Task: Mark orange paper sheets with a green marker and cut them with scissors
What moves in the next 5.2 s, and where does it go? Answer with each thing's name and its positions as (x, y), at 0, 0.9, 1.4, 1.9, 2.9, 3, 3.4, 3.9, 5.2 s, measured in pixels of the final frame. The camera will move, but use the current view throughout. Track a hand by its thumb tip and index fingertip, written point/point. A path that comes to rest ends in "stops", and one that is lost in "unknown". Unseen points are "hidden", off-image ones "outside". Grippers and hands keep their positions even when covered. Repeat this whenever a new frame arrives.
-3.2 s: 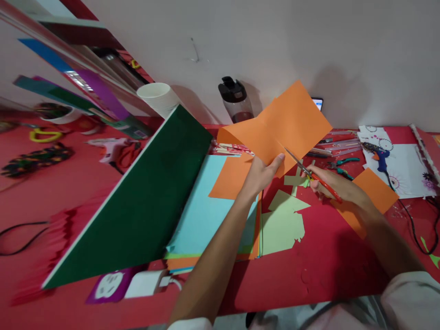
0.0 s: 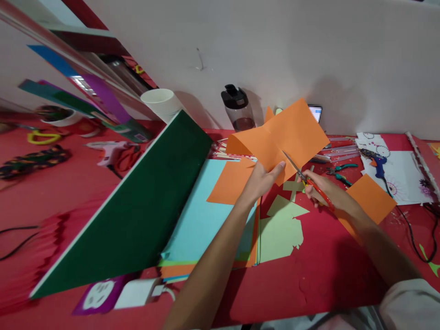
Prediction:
large orange paper sheet: (280, 142) (278, 142) (282, 143) (282, 143) (278, 143) (277, 145) (276, 149) (276, 149) (278, 151)
left hand: (286, 160)/(283, 153) (284, 160)/(282, 154) (289, 163)/(286, 155) (288, 163)/(286, 149) (288, 163)/(284, 154) (289, 163)/(286, 155) (292, 166)/(289, 159) (292, 166)/(289, 159) (282, 158)/(280, 152)

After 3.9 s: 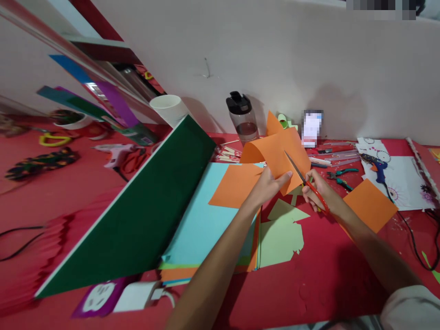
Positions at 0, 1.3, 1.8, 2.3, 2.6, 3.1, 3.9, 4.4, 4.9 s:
large orange paper sheet: (278, 153) (280, 156) (280, 156) (279, 155) (279, 157) (282, 160) (279, 159) (281, 160) (282, 161)
left hand: (293, 170)/(291, 164) (284, 163)/(282, 157) (284, 163)/(282, 157) (284, 162)/(281, 157) (289, 164)/(286, 161) (292, 166)/(288, 167) (293, 166)/(287, 165) (298, 171)/(294, 158) (295, 169)/(294, 158)

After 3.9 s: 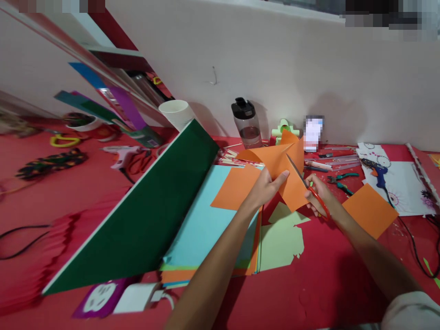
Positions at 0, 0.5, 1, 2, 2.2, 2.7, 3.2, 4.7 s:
red and yellow scissors: (309, 188) (309, 187) (310, 187) (309, 187) (309, 187) (310, 187) (310, 186) (306, 229)
large orange paper sheet: (281, 162) (283, 164) (284, 165) (283, 162) (283, 162) (285, 163) (285, 162) (271, 168)
left hand: (294, 170)/(289, 169) (299, 175)/(295, 162) (296, 173)/(296, 162) (289, 165)/(285, 154) (291, 167)/(286, 154) (296, 170)/(293, 159) (297, 170)/(294, 159) (271, 187)/(274, 175)
right hand: (297, 193)/(307, 189) (304, 191)/(308, 189) (302, 192)/(309, 188) (296, 192)/(309, 187) (297, 192)/(309, 187) (305, 190)/(309, 187) (301, 190)/(309, 187) (312, 239)/(303, 229)

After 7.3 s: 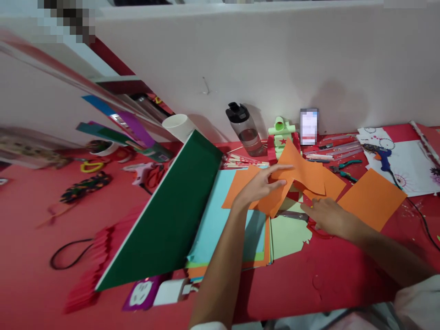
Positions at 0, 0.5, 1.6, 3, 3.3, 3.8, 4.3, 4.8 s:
red and yellow scissors: (308, 218) (313, 219) (314, 185) (316, 187) (315, 187) (314, 186) stops
large orange paper sheet: (292, 171) (284, 162) (289, 164) (297, 165) (298, 165) (295, 164) (299, 165) (296, 170)
left hand: (289, 182)/(294, 169) (279, 175)/(281, 159) (293, 181)/(292, 158) (297, 185)/(298, 161) (291, 180)/(296, 161) (291, 181)/(295, 160) (294, 185)/(301, 163) (290, 182)/(298, 162)
right hand: (318, 222)/(305, 211) (332, 230)/(312, 219) (310, 195)/(309, 193) (310, 199)/(317, 188) (310, 200)/(317, 187) (311, 200)/(317, 187) (312, 203)/(316, 189) (309, 200)/(316, 188)

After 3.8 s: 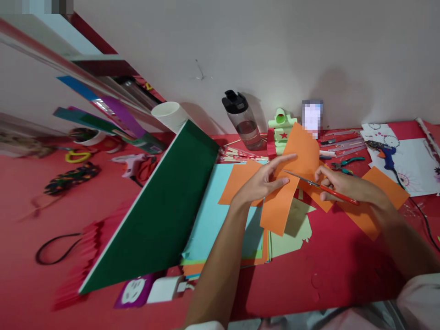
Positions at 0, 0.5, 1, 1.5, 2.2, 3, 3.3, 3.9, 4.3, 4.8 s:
red and yellow scissors: (316, 185) (316, 187) (314, 188) (313, 189) (312, 189) (313, 192) (314, 192) (314, 191) (354, 173) (327, 209)
large orange paper sheet: (297, 160) (302, 162) (298, 167) (299, 165) (297, 166) (301, 173) (301, 173) (301, 171) (292, 175) (287, 213)
left hand: (292, 179)/(297, 157) (296, 183)/(303, 160) (292, 180)/(300, 159) (296, 186)/(304, 164) (294, 183)/(304, 168) (298, 191)/(306, 171) (298, 191)/(305, 171) (297, 190)/(303, 170) (279, 189)/(288, 174) (263, 209)/(266, 208)
right hand: (313, 199)/(319, 185) (314, 202)/(318, 187) (311, 199)/(318, 187) (310, 206)/(317, 188) (308, 204)/(317, 188) (308, 207)/(316, 190) (308, 205)/(315, 189) (310, 206)/(317, 188) (349, 185)/(344, 176) (326, 209)/(321, 202)

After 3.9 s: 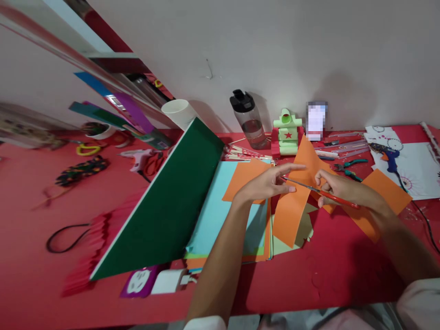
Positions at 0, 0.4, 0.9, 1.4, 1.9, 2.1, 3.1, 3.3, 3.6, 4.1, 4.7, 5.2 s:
red and yellow scissors: (317, 191) (357, 174) (329, 209) (325, 207) (322, 205) stops
large orange paper sheet: (306, 171) (296, 174) (290, 211) (324, 207) (342, 205) (371, 203) (382, 202) stops
orange paper square: (329, 203) (329, 203) (329, 203) (329, 203) (329, 203) (329, 203) (329, 203) (329, 203) (329, 203) (310, 190) (335, 184) (335, 172)
narrow orange paper strip: hidden hidden hidden (265, 208) (273, 211) (272, 206) (302, 200) (304, 205) (305, 202) (287, 193) (294, 211) (301, 212)
left hand: (300, 189)/(307, 170) (283, 187)/(291, 173) (267, 206)/(269, 206) (289, 191)/(292, 195) (293, 194)/(300, 191) (287, 188)/(292, 182) (303, 180)/(294, 180) (308, 183)/(297, 183) (310, 183)/(302, 183) (289, 178)/(276, 175) (305, 188)/(298, 187) (251, 172)/(241, 166)
right hand: (313, 205)/(320, 188) (352, 186)/(347, 177) (328, 209)/(323, 202) (321, 179)/(314, 182) (333, 180)/(329, 180) (374, 176)/(365, 171) (398, 190)/(402, 188) (399, 188)/(403, 188) (395, 177)/(396, 172) (324, 181)/(316, 155) (330, 176)/(323, 160) (336, 165)/(331, 153)

